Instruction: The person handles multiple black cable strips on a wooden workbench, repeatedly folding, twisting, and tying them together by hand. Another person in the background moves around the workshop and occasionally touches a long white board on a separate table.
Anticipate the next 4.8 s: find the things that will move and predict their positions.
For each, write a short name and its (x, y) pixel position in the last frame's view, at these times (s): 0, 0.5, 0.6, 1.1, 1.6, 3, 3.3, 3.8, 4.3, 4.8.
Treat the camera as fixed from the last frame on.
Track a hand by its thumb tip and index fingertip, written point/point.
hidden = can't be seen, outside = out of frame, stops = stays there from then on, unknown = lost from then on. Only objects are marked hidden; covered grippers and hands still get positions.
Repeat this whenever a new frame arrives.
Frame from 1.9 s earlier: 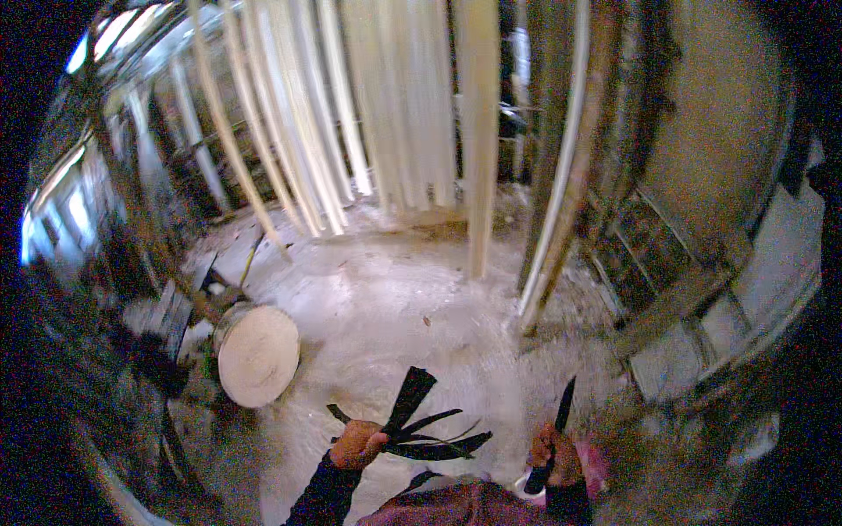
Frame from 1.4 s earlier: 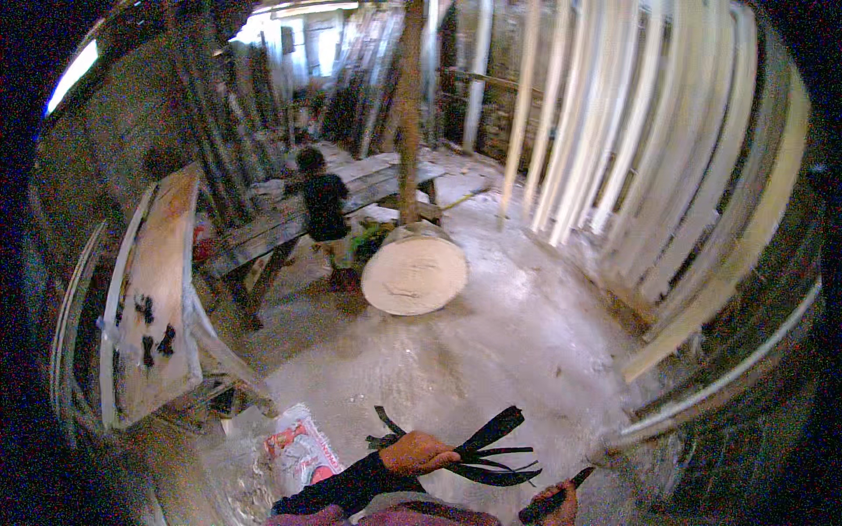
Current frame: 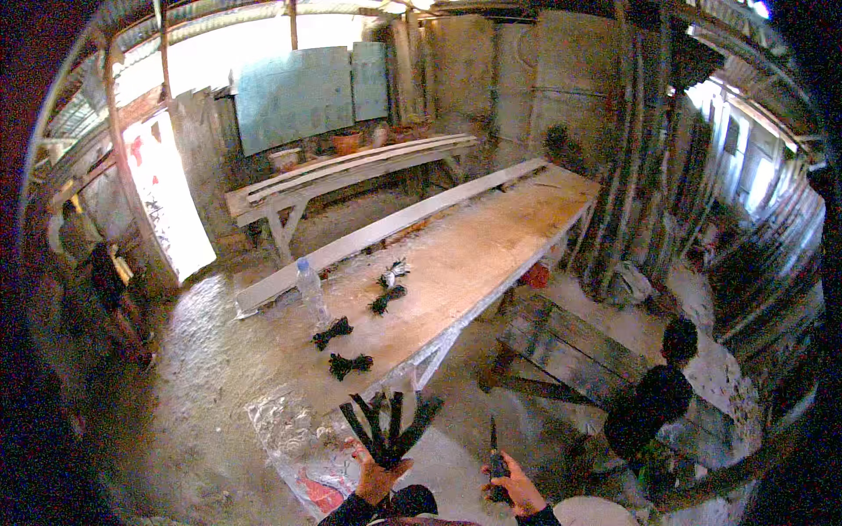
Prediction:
black-handled knife: (496, 460) (436, 343) (434, 325) (415, 292) stops
bunch of black strips: (387, 454) (354, 362) (364, 338) (389, 314) (447, 273) (451, 276) (449, 270) stops
wide black strip: hidden hidden hidden hidden hidden hidden (470, 254) (513, 220) (527, 228) (498, 226)
left hand: (406, 467)/(403, 455) (361, 354)/(368, 364) (372, 327)/(380, 337) (393, 306)/(400, 311) (446, 269)/(445, 269) (467, 286)/(455, 291) (470, 282)/(455, 283) (487, 254)/(476, 254) (527, 229)/(519, 226) (502, 227)/(496, 226)
right hand: (493, 477)/(496, 460) (434, 360)/(431, 355) (431, 344)/(430, 337) (419, 310)/(415, 303) (465, 283)/(452, 267) (468, 268)/(464, 271) (475, 252)/(471, 255) (521, 224)/(518, 222) (537, 230)/(534, 231) (510, 229)/(505, 231)

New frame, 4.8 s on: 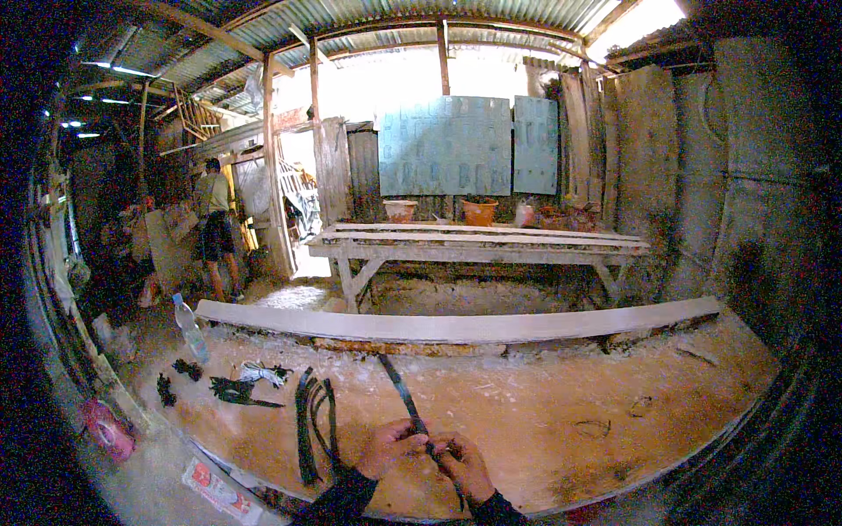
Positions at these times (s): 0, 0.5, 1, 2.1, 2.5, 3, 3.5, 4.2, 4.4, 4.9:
wide black strip: (420, 427) (413, 406) (419, 410) (415, 407) (413, 408) stops
left hand: (421, 436)/(425, 426) (417, 413)/(416, 408) (416, 408)/(417, 407) (410, 410)/(407, 405) (412, 408)/(411, 404) (411, 407)/(413, 408) (399, 405)/(400, 410) (413, 415)/(413, 412) stops
right hand: (435, 449)/(433, 445) (418, 421)/(422, 415) (418, 419)/(421, 409) (419, 416)/(424, 406) (417, 418)/(421, 411) (417, 414)/(421, 415) (412, 425)/(412, 419) (419, 418)/(421, 415) stops

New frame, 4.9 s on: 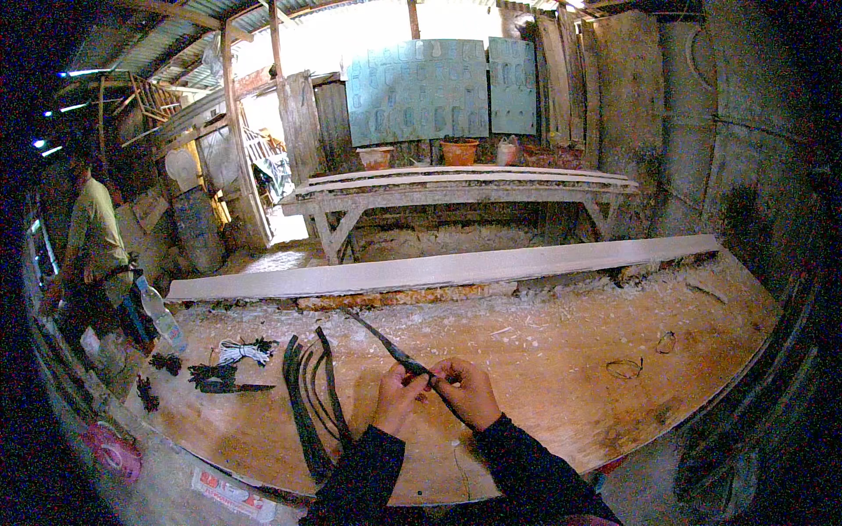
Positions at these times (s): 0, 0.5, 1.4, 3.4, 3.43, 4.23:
wide black strip: (424, 372) (428, 374) (431, 370) (432, 368) (432, 368) (426, 354)

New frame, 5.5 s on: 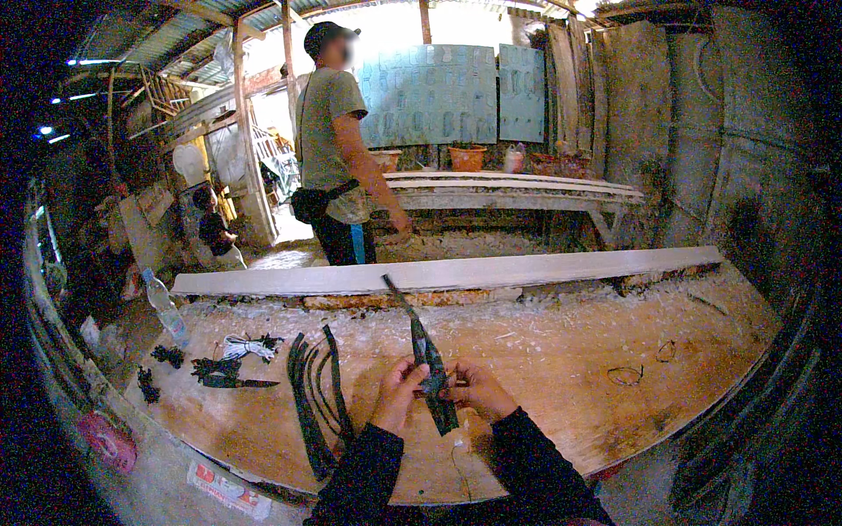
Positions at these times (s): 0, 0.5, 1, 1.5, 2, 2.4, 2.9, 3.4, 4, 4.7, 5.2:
wide black strip: (429, 362) (408, 387) (427, 396) (435, 402) (439, 412) (438, 413) (420, 390) (434, 367) (430, 370) (431, 376) (432, 379)
left hand: (425, 367)/(426, 361) (391, 355)/(389, 356) (429, 373)/(426, 369) (431, 373)/(433, 376) (431, 370)/(429, 367) (423, 366)/(420, 368) (383, 353)/(379, 352) (434, 375)/(430, 366) (436, 377)/(436, 369) (438, 381)/(437, 378) (439, 382)/(441, 378)
right hand: (443, 394)/(441, 374) (437, 429)/(421, 397) (437, 382)/(437, 385) (442, 375)/(446, 377) (444, 376)/(455, 379) (439, 380)/(444, 376) (430, 411)/(434, 405) (439, 384)/(438, 380) (446, 374)/(446, 376) (442, 379)/(446, 382) (442, 382)/(448, 386)

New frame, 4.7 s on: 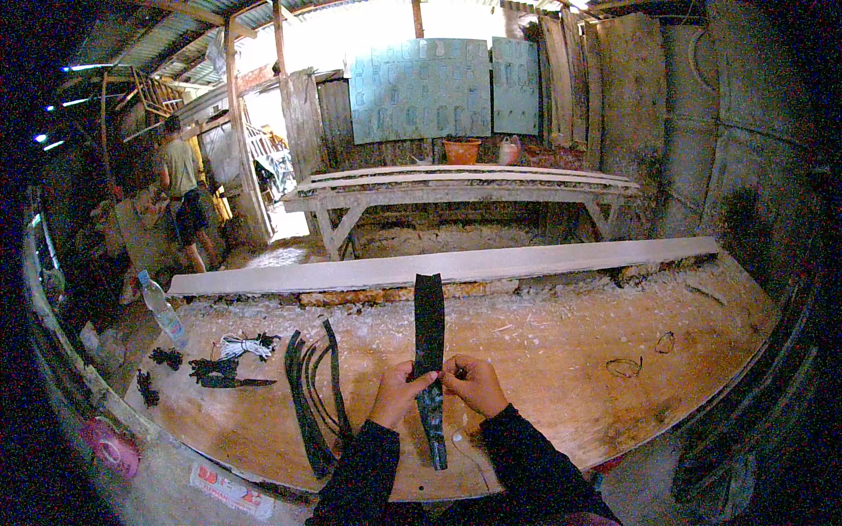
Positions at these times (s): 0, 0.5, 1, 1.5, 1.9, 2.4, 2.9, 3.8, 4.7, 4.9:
wide black strip: (429, 371) (430, 374) (428, 372) (381, 366) (314, 352) (438, 379) (444, 380) (451, 393) (452, 389) (413, 373)
thin black strip: hidden hidden hidden (466, 385) (505, 395) (505, 386) (497, 359) stops
left hand: (436, 376)/(435, 373) (437, 377)/(439, 373) (431, 374)/(438, 373) (361, 344)/(365, 342) (320, 342)/(324, 344) (444, 381)/(442, 377) (450, 385)/(449, 377) (452, 388)/(451, 384) (443, 385)/(448, 383) (397, 359)/(401, 357)
right hand: (440, 374)/(444, 377) (440, 377)/(446, 381) (441, 378)/(446, 385) (480, 390)/(483, 393) (499, 392)/(503, 396) (487, 377)/(497, 372) (467, 376)/(471, 374) (458, 388)/(464, 390) (463, 388)/(469, 392) (477, 386)/(483, 383)

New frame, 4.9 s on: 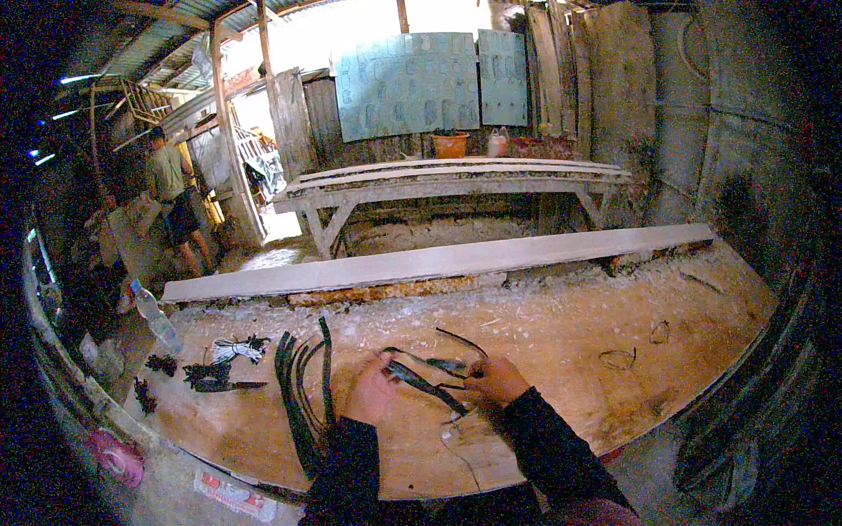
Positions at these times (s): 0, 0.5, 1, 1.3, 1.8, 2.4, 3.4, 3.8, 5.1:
wide black strip: (400, 371) (287, 342) (408, 369) (434, 381) (442, 383) (442, 387) (442, 388) (440, 380) (441, 377)
thin black strip: (460, 373) (498, 378) (480, 393) (488, 414) stops
left hand: (383, 357)/(387, 354) (294, 348)/(299, 346) (410, 368)/(410, 366) (441, 386)/(440, 372) (439, 389)/(436, 381) (440, 386)/(438, 387) (440, 386)/(443, 384) (438, 380)/(442, 378) (438, 379)/(440, 383)
right hand: (466, 382)/(472, 379) (496, 375)/(506, 375) (478, 374)/(484, 374) (448, 383)/(449, 387) (446, 385)/(451, 389) (445, 388)/(455, 390) (447, 385)/(456, 386) stops

